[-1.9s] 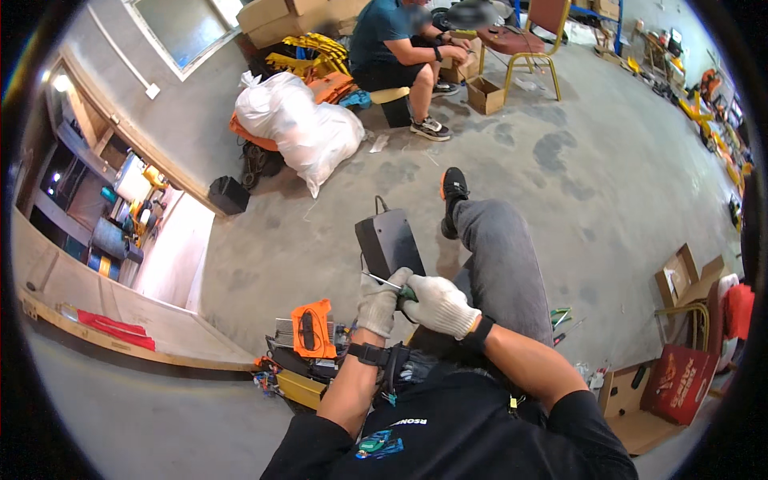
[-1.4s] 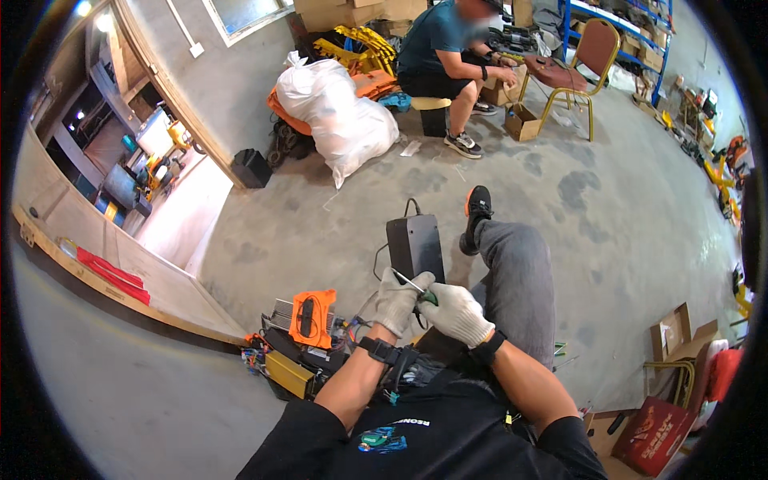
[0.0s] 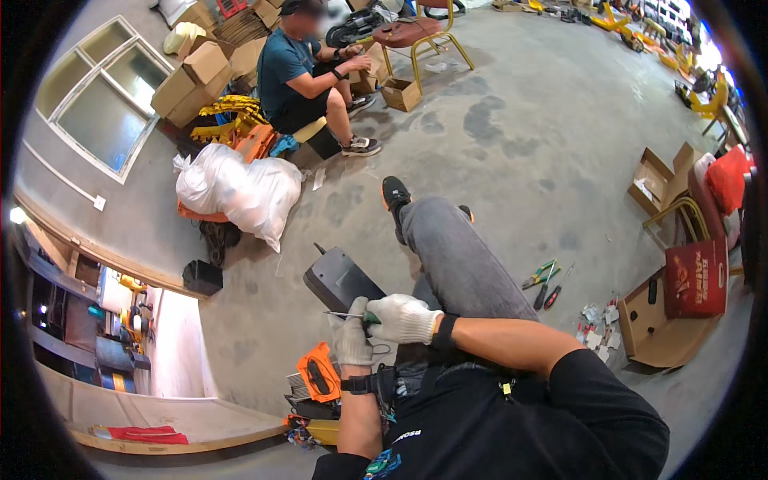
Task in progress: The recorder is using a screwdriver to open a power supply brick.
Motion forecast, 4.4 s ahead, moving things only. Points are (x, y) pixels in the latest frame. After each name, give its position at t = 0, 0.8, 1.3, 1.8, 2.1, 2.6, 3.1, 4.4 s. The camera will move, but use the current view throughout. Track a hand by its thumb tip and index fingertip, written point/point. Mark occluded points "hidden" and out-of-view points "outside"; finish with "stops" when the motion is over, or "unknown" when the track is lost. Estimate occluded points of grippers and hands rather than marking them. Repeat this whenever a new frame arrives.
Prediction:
black power supply brick: (344, 283) (339, 283) (337, 301) (330, 293) (331, 295) (335, 282) (310, 286) (331, 322)
green-handled screwdriver: (366, 317) (353, 314) (544, 226) (538, 291) (549, 288) (512, 197) (376, 270) (369, 290)
left hand: (362, 300)/(354, 293) (351, 303)/(360, 297) (337, 303)/(343, 301) (332, 298)/(335, 298) (332, 299)/(335, 298) (337, 297)/(338, 283) (322, 303)/(328, 281) (326, 312)/(311, 298)
right hand: (370, 328)/(378, 319) (373, 326)/(362, 317) (534, 240)/(538, 248) (528, 299)/(528, 303) (536, 291)/(537, 295) (501, 215)/(491, 212) (361, 286)/(362, 277) (380, 294)/(373, 280)

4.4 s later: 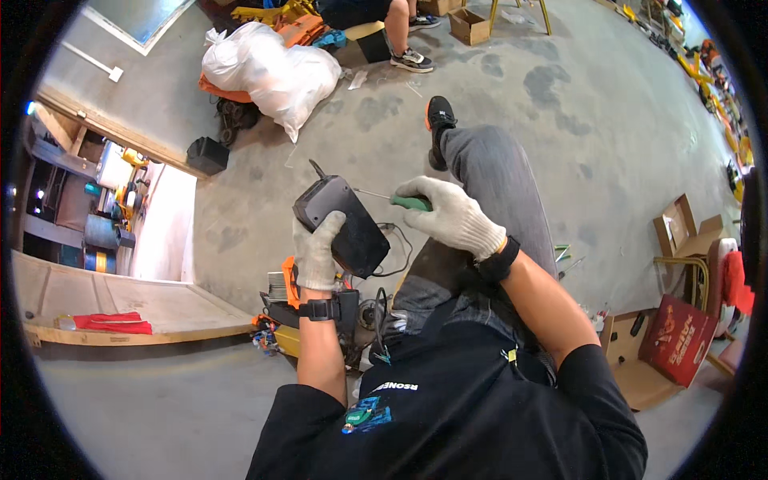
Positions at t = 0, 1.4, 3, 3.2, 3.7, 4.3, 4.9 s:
black power supply brick: (342, 226) (341, 218) (329, 217) (325, 216) (325, 216) (327, 218) (331, 212)
left hand: (340, 212)/(326, 192) (357, 214)/(327, 189) (343, 219)/(322, 182) (338, 220)/(313, 187) (337, 220)/(311, 190) (339, 218)/(311, 184) (347, 212)/(309, 198)
right hand: (409, 209)/(405, 192) (412, 202)/(419, 221) (402, 201)/(396, 221) (394, 220)/(395, 227) (403, 195)/(397, 214) (408, 178)/(400, 191) (415, 187)/(411, 182)

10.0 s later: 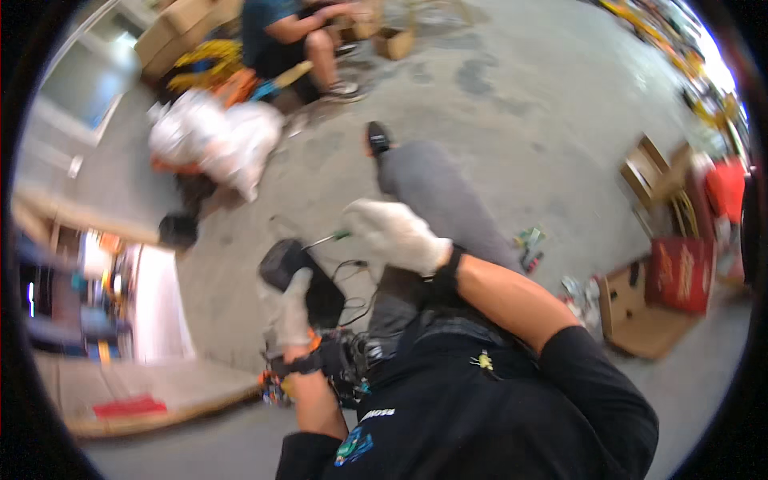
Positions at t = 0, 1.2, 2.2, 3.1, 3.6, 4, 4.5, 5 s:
black power supply brick: (302, 280) (298, 276) (295, 277) (314, 265) stops
green-handled screwdriver: (340, 235) (339, 232) (315, 213) (356, 223) (355, 223) (346, 225) stops
left hand: (303, 271)/(283, 253) (301, 265)/(275, 254) (297, 266)/(274, 258) (329, 266)/(297, 248) (330, 270)/(296, 246) (328, 268)/(294, 244) (326, 270)/(294, 240) (331, 265)/(297, 243)
right hand: (348, 231)/(346, 215) (363, 233)/(357, 213) (339, 202)/(321, 213) (333, 231)/(341, 247) stops

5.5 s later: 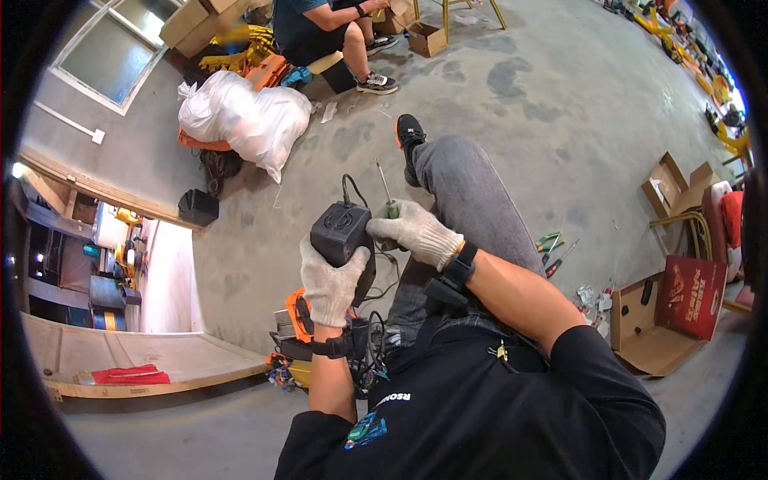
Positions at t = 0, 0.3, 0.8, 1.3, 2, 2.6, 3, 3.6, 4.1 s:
black power supply brick: (344, 246) (340, 246) (343, 246) (332, 249) (319, 269) (326, 259) (314, 249) (303, 225) (329, 190)
green-handled screwdriver: (391, 208) (389, 210) (389, 210) (387, 207) (552, 257) (558, 265) (583, 196) (375, 212) (400, 192)
left hand: (362, 248)/(328, 231) (358, 247)/(327, 233) (361, 248)/(329, 231) (346, 246)/(313, 230) (307, 250)/(305, 245) (315, 241)/(308, 236) (293, 232)/(294, 224) (269, 208)/(276, 192) (346, 222)/(349, 197)
right hand: (369, 225)/(377, 230) (368, 221)/(374, 236) (369, 224)/(373, 237) (369, 222)/(375, 228) (540, 256)/(540, 263) (545, 263)/(546, 266) (588, 182)/(583, 183) (357, 228)/(356, 228) (375, 211)/(362, 206)

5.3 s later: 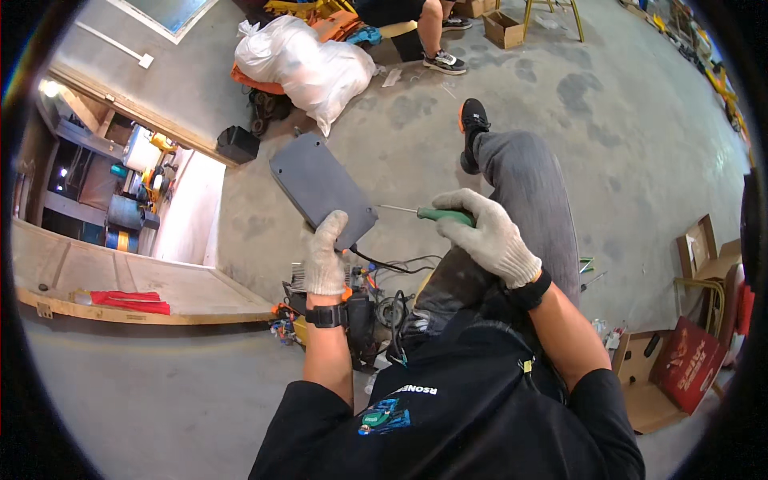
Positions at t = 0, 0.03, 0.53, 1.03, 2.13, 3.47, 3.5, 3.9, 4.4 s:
black power supply brick: (323, 191) (323, 192) (328, 193) (329, 189) (327, 192) (347, 195) stops
left hand: (337, 213)/(337, 201) (337, 214)/(337, 202) (344, 219)/(336, 203) (352, 217)/(337, 199) (346, 219)/(338, 200) (369, 223)/(352, 203) stops
right hand: (443, 225)/(440, 206) (444, 225)/(441, 206) (441, 231)/(438, 212) (440, 224)/(439, 217) (436, 235)/(430, 223) (435, 228)/(438, 209) (435, 229)/(437, 211) stops

